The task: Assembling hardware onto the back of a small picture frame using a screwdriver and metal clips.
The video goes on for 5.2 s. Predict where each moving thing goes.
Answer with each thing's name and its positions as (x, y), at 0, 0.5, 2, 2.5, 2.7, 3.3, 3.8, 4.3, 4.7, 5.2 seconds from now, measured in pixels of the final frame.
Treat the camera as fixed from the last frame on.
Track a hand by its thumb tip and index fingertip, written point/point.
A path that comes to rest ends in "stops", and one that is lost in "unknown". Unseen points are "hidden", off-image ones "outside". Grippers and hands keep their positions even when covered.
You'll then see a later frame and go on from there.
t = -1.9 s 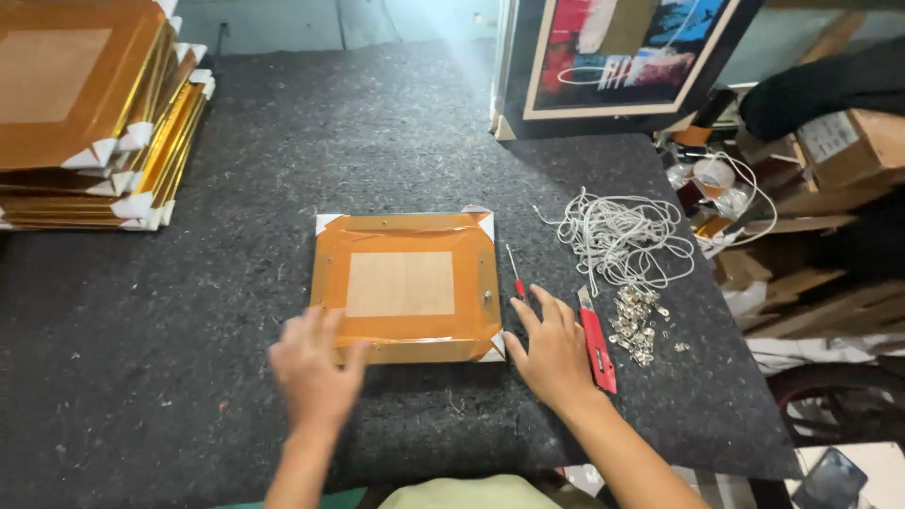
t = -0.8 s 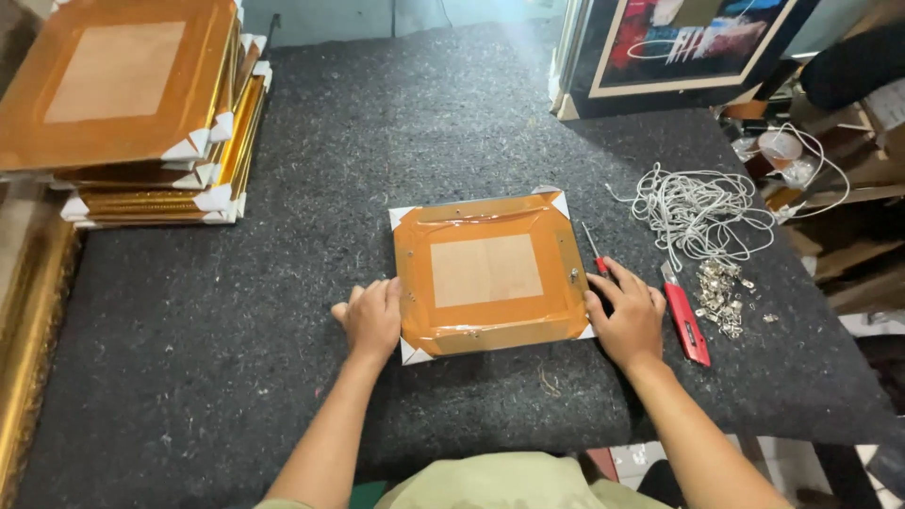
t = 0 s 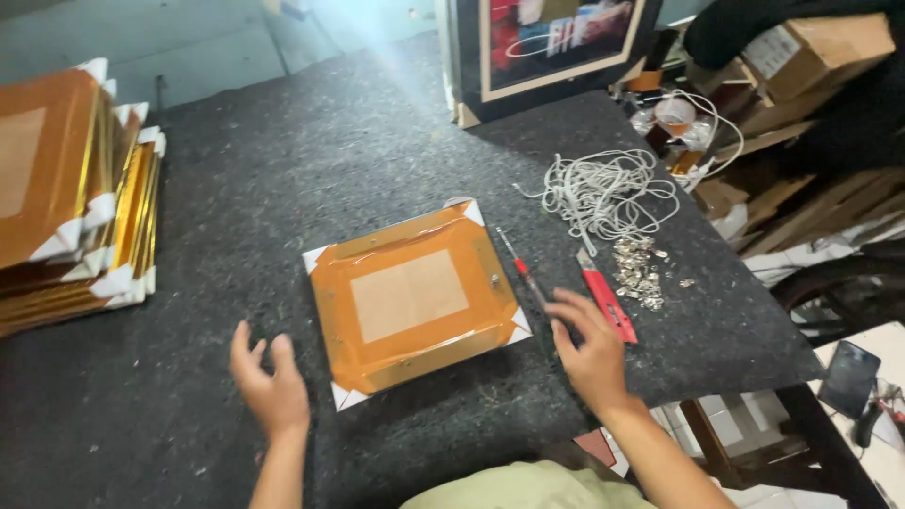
tiny dark screw: hidden hidden (615, 270) (619, 267) (627, 263) (634, 265) (642, 266) stops
left hand: (277, 342)/(242, 327) (451, 295)/(494, 326) (610, 275)/(617, 264) (611, 271)/(620, 268) (626, 268)/(626, 259) (629, 269)/(634, 263) (638, 269)/(638, 265) (638, 269)/(636, 267) (638, 268)/(639, 265) (639, 269)/(645, 265)
right hand: (557, 322)/(547, 312) (665, 286)/(660, 291) (654, 268)/(648, 264) (648, 270)/(640, 267) (653, 264)/(648, 252) (649, 273)/(638, 264) (643, 275)/(640, 269) (652, 267)/(646, 266) (647, 269)/(646, 269) (655, 266)/(650, 267)

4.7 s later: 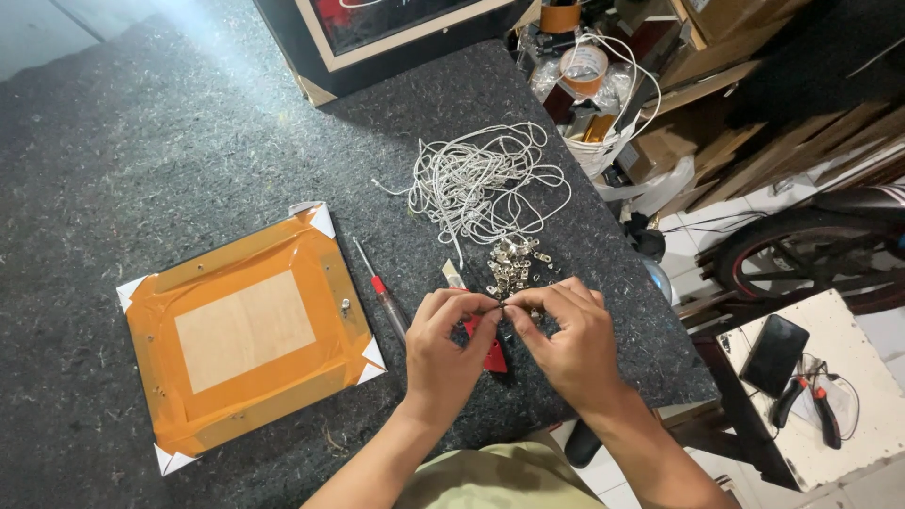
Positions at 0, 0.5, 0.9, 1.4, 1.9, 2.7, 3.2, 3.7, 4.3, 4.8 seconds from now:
tiny dark screw: (501, 305) (502, 307) (501, 310) (501, 300) (496, 302) (476, 305) (474, 306) (472, 305) (475, 304) (480, 301)
small metal hanger clip: (505, 304) (506, 305) (505, 308) (506, 302) (501, 302) (562, 272) hidden hidden hidden hidden
left hand: (494, 311)/(493, 308) (494, 313)/(496, 312) (500, 316)/(495, 315) (496, 303)/(494, 306) (491, 307)/(491, 307) (476, 311)/(476, 312) (472, 313)/(472, 314) (470, 314)/(470, 314) (473, 312)/(475, 312) (477, 307)/(479, 307)
right hand: (507, 311)/(509, 308) (511, 311)/(512, 307) (509, 307)/(514, 313) (514, 293)/(515, 316) (509, 299)/(500, 308) (573, 277)/(565, 272) (538, 306)/(530, 297) (545, 303)/(538, 296) (529, 311)/(526, 302) (539, 310)/(538, 305)

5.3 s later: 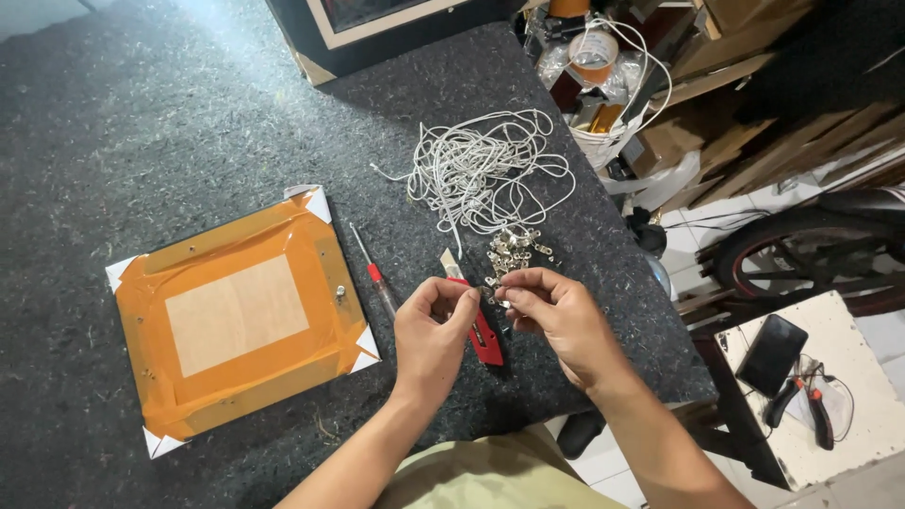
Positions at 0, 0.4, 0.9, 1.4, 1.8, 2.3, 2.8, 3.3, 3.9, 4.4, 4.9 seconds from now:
tiny dark screw: (477, 290) (477, 290) (490, 294) (484, 292) (483, 293) (483, 294) (483, 295) (485, 295) (492, 297) stops
small metal hanger clip: hidden hidden hidden hidden hidden hidden hidden (548, 271) (505, 300) stops
left hand: (473, 296)/(475, 296) (472, 293)/(474, 293) (489, 297)/(491, 297) (484, 298)/(484, 298) (482, 299)/(482, 299) (482, 300)/(482, 300) (481, 302)/(481, 302) (484, 298)/(484, 299) (490, 301)/(490, 304) stops
right hand: (509, 294)/(502, 280) (496, 295)/(493, 283) (504, 294)/(498, 280) (540, 292)/(537, 285) (531, 299)/(529, 290) (526, 292)/(520, 283) (517, 309)/(519, 307) (554, 276)/(551, 263) (511, 306)/(514, 294) (509, 303)/(509, 290) (502, 306)/(502, 293)

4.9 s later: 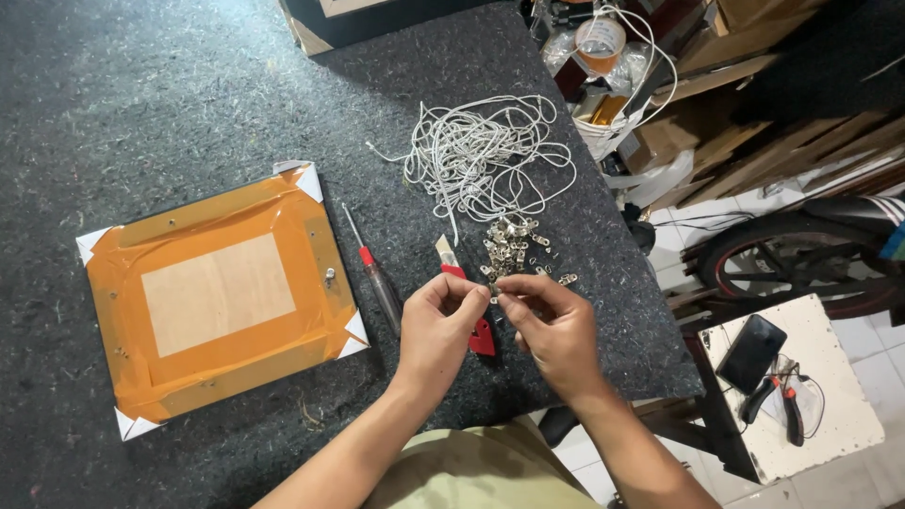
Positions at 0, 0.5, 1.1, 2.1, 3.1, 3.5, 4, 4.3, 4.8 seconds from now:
tiny dark screw: (489, 290) (491, 291) (495, 291) (508, 303) (505, 291) (474, 291) (475, 294) (413, 305) (220, 361)
small metal hanger clip: hidden hidden hidden hidden hidden hidden hidden (451, 309) (234, 375)
small metal hanger clip: (495, 291) (495, 291) (501, 289) (514, 300) (510, 291) hidden hidden hidden hidden
left hand: (485, 291)/(487, 296) (488, 295)/(488, 300) (495, 301)/(495, 304) (515, 316)/(498, 300) (502, 296)/(501, 291) (468, 295)/(468, 291) (462, 307)/(470, 289) (406, 317)/(408, 302) (212, 376)/(220, 361)
right hand: (499, 297)/(499, 283) (496, 301)/(497, 284) (498, 305)/(502, 277) (518, 301)/(517, 272) (515, 291)/(533, 282) (512, 306)/(510, 298) (493, 311)/(496, 305) (454, 310)/(452, 292) (250, 386)/(235, 363)

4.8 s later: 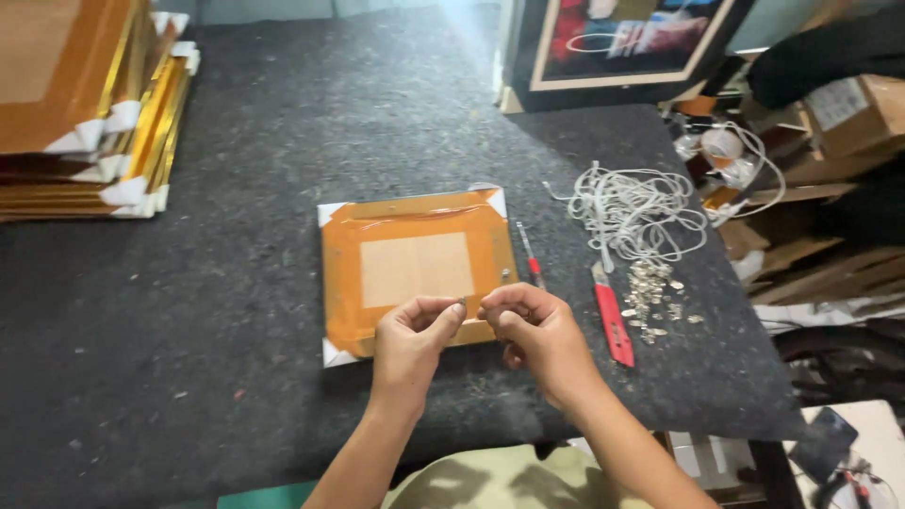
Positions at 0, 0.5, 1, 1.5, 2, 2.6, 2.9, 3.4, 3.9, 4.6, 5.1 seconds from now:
red and clear handled screwdriver: (536, 270) (536, 270) (536, 270) (536, 270) (536, 270) (536, 270) (536, 270) (536, 270) (551, 273) (528, 298) (537, 303)
small picture frame with taped back: (417, 273) (417, 273) (417, 273) (417, 273) (417, 273) (417, 273) (417, 273) (417, 273) (417, 273) (455, 266) (452, 265)
tiny dark screw: (465, 301) (415, 305) (419, 301) (441, 295) (441, 293) (448, 298) (455, 301) (415, 290) (342, 297) (359, 298) (359, 297)
small metal hanger clip: (482, 311) (423, 305) (426, 299) (447, 295) (448, 293) (455, 298) (462, 301) (416, 292) (345, 296) (361, 300) (362, 300)
left hand: (463, 310)/(460, 302) (420, 310)/(419, 304) (420, 314)/(421, 305) (437, 302)/(435, 307) (438, 301)/(436, 303) (444, 302)/(442, 306) (450, 303)/(448, 312) (412, 298)/(411, 295) (342, 307)/(340, 301) (359, 306)/(357, 304) (357, 302)/(353, 297)
right hand: (495, 321)/(482, 303) (432, 312)/(426, 298) (429, 309)/(434, 293) (456, 296)/(454, 306) (459, 296)/(452, 305) (460, 304)/(458, 307) (481, 286)/(468, 315) (491, 280)/(495, 263) (540, 303)/(553, 255) (508, 313)/(539, 277) (521, 321)/(546, 286)

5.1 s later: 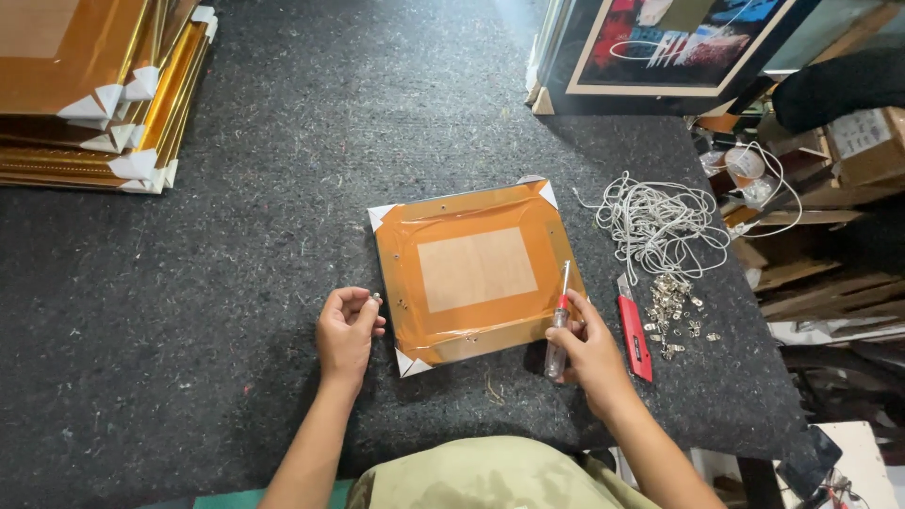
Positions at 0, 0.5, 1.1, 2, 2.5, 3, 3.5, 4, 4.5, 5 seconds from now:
red and clear handled screwdriver: (560, 314) (466, 333) (402, 344) (396, 344) (332, 328) (346, 313) (339, 319) (347, 312) (325, 336) (320, 360)
tiny dark screw: (376, 297) (378, 292) (397, 285) (397, 289) (398, 290) (400, 295) stops
small metal hanger clip: (379, 300) (380, 294) (398, 288) (398, 293) stops
left hand: (374, 303)/(369, 296) (375, 299)/(372, 292) (393, 290)/(390, 282) (392, 294)/(396, 286) (392, 293)/(396, 283) (397, 295)/(400, 284) (393, 295)/(398, 283) (391, 296)/(394, 286) (391, 303)/(391, 287) (391, 310)/(392, 295)
right hand: (545, 332)/(568, 297) (479, 359)/(478, 312) (455, 354)/(434, 313) (458, 342)/(439, 311) (441, 272)/(430, 267) (423, 266)/(413, 259) (389, 258)/(430, 254) (409, 257)/(418, 265) (408, 274)/(408, 288) (433, 267)/(421, 277)

